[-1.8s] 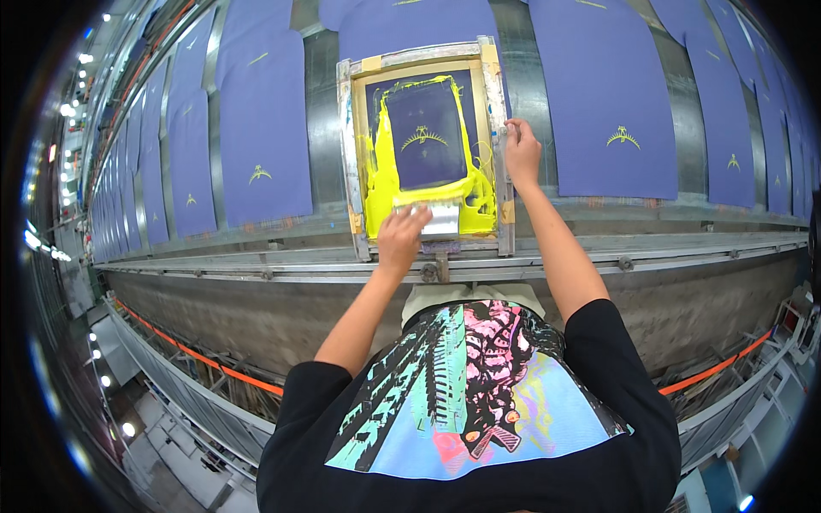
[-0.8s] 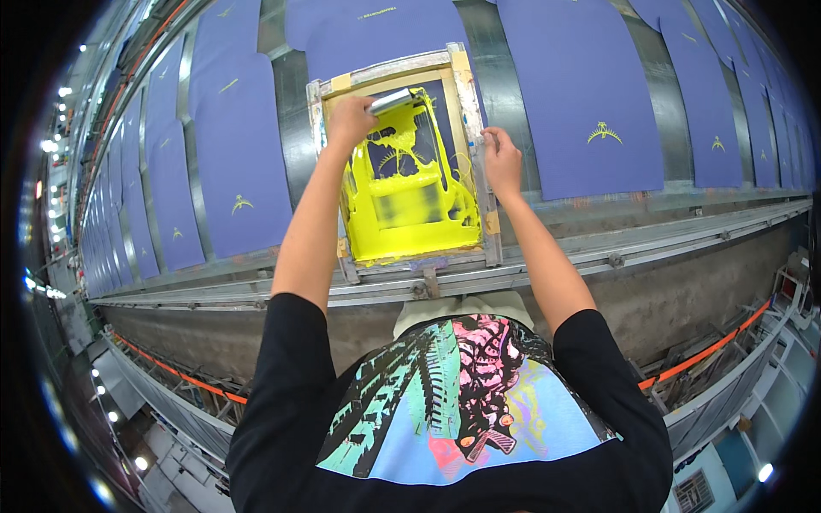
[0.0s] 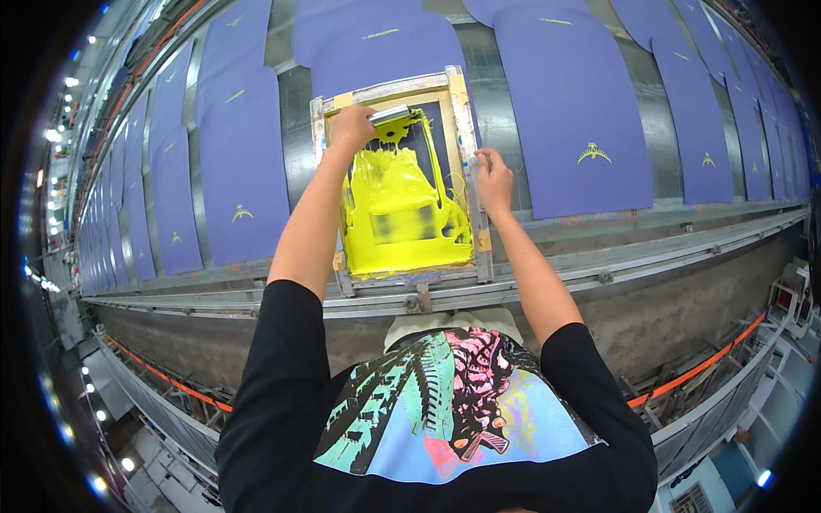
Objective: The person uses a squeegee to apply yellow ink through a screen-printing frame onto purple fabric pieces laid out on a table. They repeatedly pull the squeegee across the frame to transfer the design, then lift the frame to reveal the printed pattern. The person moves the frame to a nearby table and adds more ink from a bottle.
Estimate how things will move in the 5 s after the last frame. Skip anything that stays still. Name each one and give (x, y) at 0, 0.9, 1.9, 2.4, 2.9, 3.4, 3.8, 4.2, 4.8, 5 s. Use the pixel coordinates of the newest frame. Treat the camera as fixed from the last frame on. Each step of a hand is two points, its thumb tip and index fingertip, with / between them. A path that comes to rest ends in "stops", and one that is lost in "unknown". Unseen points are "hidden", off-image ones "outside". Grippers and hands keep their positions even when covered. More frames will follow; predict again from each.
screen-printing frame: (403, 180) (397, 193) (370, 170) (371, 167) (396, 174) (388, 175) (388, 181) (392, 187) (405, 193) (433, 175)
metal-handled squeegee: (384, 118) (416, 260) (330, 143) (383, 223) (380, 187) (387, 181) (372, 125) (395, 219) (405, 177) (446, 223)
left hand: (369, 127)/(377, 115) (408, 279)/(414, 255) (342, 156)/(330, 160) (372, 242)/(384, 219) (362, 200)/(371, 180) (373, 189)/(387, 181) (359, 141)/(365, 125) (381, 227)/(396, 218) (390, 184)/(403, 173) (432, 230)/(446, 218)
right hand: (481, 155)/(480, 153) (485, 159)/(483, 157) (453, 142)/(452, 139) (455, 133)/(453, 132) (479, 134)/(479, 132) (476, 142)/(474, 141) (472, 152)/(473, 150) (479, 156)/(477, 155) (486, 160)/(484, 158) (519, 142)/(517, 142)

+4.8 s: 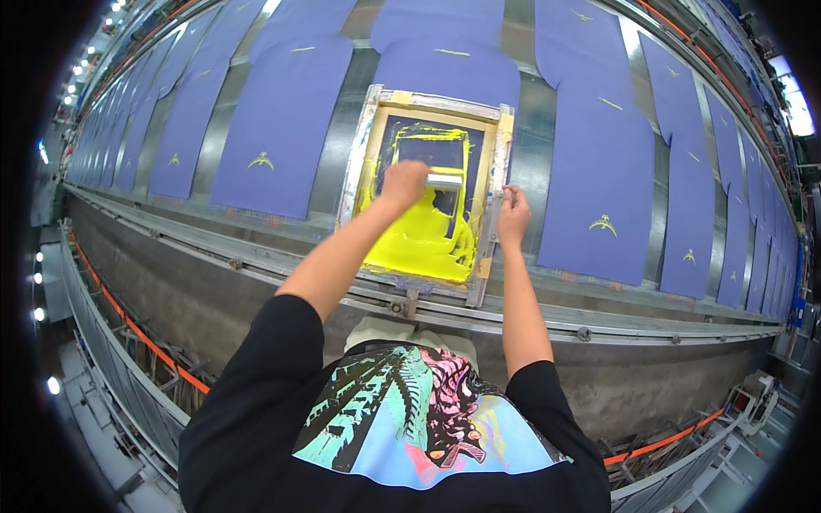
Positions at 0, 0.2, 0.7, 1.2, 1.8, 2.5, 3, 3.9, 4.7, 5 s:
screen-printing frame: (426, 192) (454, 187) (444, 179) (432, 171) (430, 167) (428, 166) (432, 168) (439, 174) (421, 148) (426, 145)
metal-handled squeegee: (434, 178) (458, 232) (443, 239) (418, 253) (436, 143) (436, 132) (439, 112) (441, 228) (401, 234) (420, 127)
left hand: (419, 179)/(433, 174) (443, 234)/(459, 227) (428, 250)/(444, 233) (403, 265)/(423, 246) (415, 146)/(432, 137) (416, 134)/(433, 125) (421, 116)/(432, 109) (425, 239)/(443, 221) (383, 244)/(405, 227) (402, 138)/(418, 125)
right hand: (508, 191)/(506, 189) (539, 187)/(537, 187) (530, 180)/(528, 180) (521, 166)/(518, 163) (519, 168)/(516, 166) (519, 162)/(516, 162) (522, 168)/(519, 167) (532, 167)/(529, 166) (510, 152)/(507, 150) (511, 150)/(509, 150)

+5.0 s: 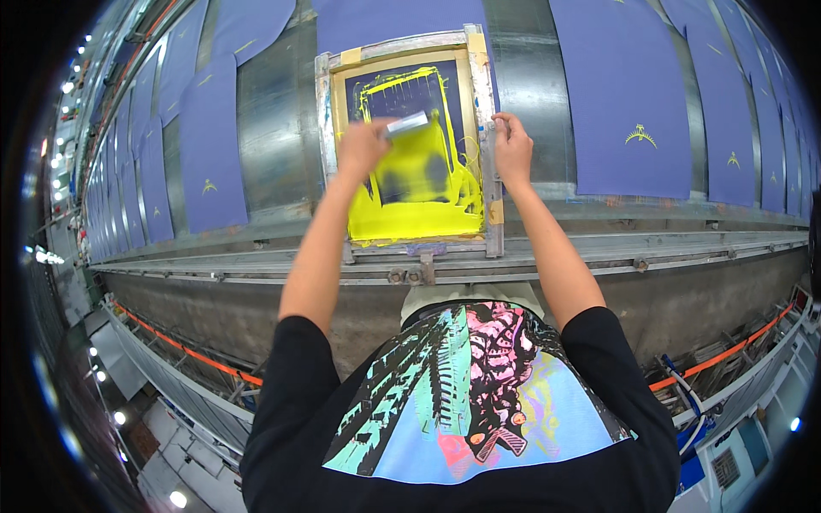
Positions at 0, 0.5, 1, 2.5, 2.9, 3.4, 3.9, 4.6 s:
screen-printing frame: (410, 142) (419, 144) (417, 140) (373, 185) (387, 138) (398, 152) (411, 157) (419, 153)
metal-handled squeegee: (399, 127) (426, 186) (420, 139) (387, 238) (387, 173) (406, 219) (407, 128) (414, 116)
left hand: (386, 144)/(396, 125) (404, 188)/(421, 174) (397, 149)/(415, 134) (377, 247)/(386, 231) (373, 187)/(380, 167) (395, 229)/(407, 213) (393, 136)/(404, 125) (396, 124)/(406, 115)
right hand: (497, 120)/(496, 118) (512, 124)/(510, 122) (508, 122)/(506, 120) (449, 155)/(448, 153) (453, 111)/(452, 109) (471, 118)/(469, 118) (489, 134)/(487, 133) (497, 129)/(495, 128)

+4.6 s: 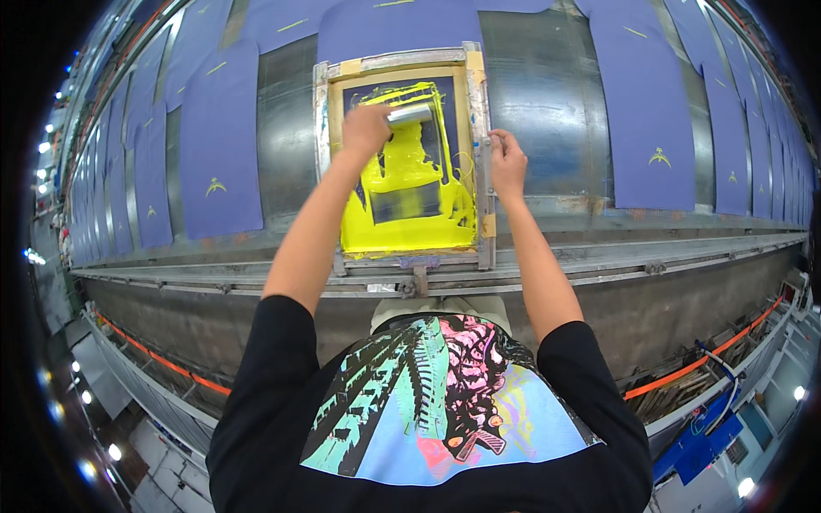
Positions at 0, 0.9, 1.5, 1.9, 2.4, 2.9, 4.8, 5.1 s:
screen-printing frame: (405, 158) (405, 180) (416, 177) (397, 176) (403, 170) (414, 162) (458, 192) (425, 177)
metal-handled squeegee: (403, 115) (412, 189) (431, 234) (405, 232) (400, 181) (419, 199) (469, 260) (420, 241)
left hand: (382, 123)/(394, 114) (394, 193)/(409, 183) (417, 251)/(431, 228) (394, 248)/(403, 226) (385, 191)/(396, 174) (402, 201)/(417, 194) (452, 269)/(467, 251) (406, 253)/(419, 236)
right hand: (494, 138)/(492, 136) (492, 155)/(489, 153) (502, 156)/(499, 155) (478, 156)/(476, 154) (491, 157)/(488, 155) (503, 153)/(501, 151) (549, 175)/(546, 170) (505, 168)/(503, 162)

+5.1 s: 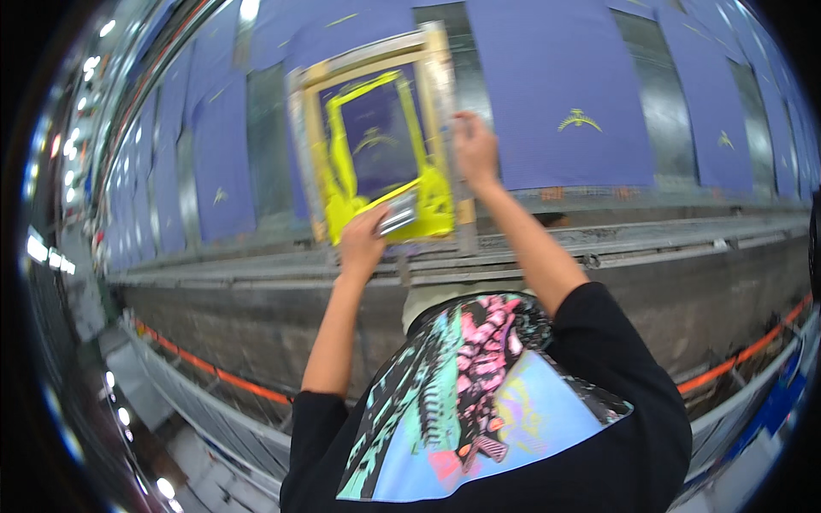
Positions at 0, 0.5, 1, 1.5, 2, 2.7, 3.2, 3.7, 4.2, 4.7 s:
screen-printing frame: (381, 145) (436, 107) (470, 83) (469, 70) (469, 67) (468, 69) (467, 68) (472, 69) (469, 73) (461, 63)
metal-handled squeegee: (393, 213) (399, 183) (398, 176) (389, 179) stops
left hand: (381, 227)/(390, 208) (381, 200)/(389, 181) (389, 184)/(393, 170) (383, 186)/(388, 170) (385, 180)/(392, 164) (386, 180)/(394, 164) (382, 185)/(388, 169) (388, 181)/(394, 166) (381, 187)/(390, 170) (384, 180)/(390, 166)
right hand: (459, 118)/(458, 115) (472, 101)/(474, 92) (480, 111)/(480, 88) (480, 116)/(479, 84) (481, 116)/(479, 83) (480, 119)/(479, 85) (480, 119)/(477, 85) (481, 119)/(480, 87) (472, 129)/(477, 90) (474, 121)/(477, 89)

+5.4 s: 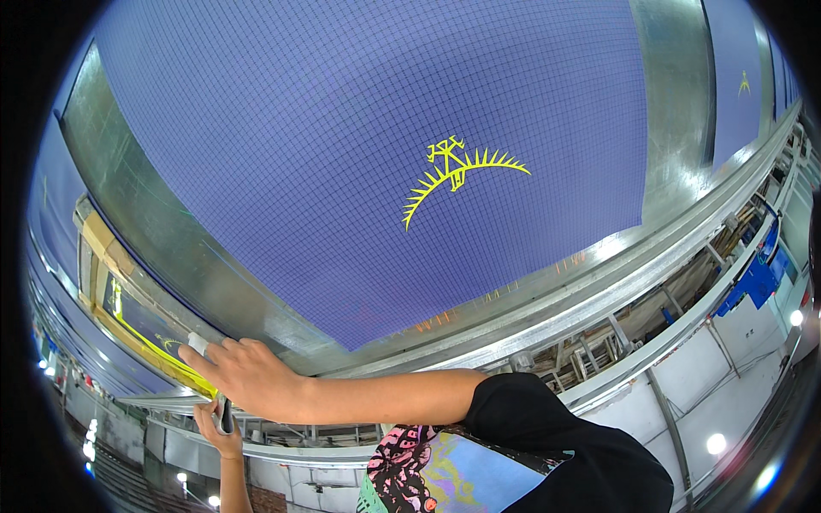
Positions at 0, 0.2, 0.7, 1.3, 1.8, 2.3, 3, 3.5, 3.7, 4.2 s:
screen-printing frame: (144, 321) (144, 323) (186, 425) (202, 410) (202, 390) (197, 392) (191, 412) (195, 412) (193, 414) (202, 407)
metal-handled squeegee: (224, 414) (224, 417) (243, 430) (208, 441) (262, 443) (217, 432) (151, 402) (228, 446) (158, 411) (233, 445)
left hand: (222, 412)/(215, 404) (222, 415)/(216, 407) (242, 441)/(233, 435) (219, 452)/(216, 452) (272, 448)/(262, 447) (230, 445)/(218, 435) (166, 417)/(157, 406) (223, 446)/(219, 445) (165, 417)/(158, 411) (228, 445)/(224, 444)
right hand: (229, 387)/(189, 338) (225, 387)/(187, 346) (221, 410)/(203, 393) (224, 402)/(205, 384) (208, 368)/(205, 351) (202, 369)/(199, 352) (192, 391)/(189, 376) (203, 397)/(201, 384) (203, 400)/(200, 385) (213, 394)/(212, 379)

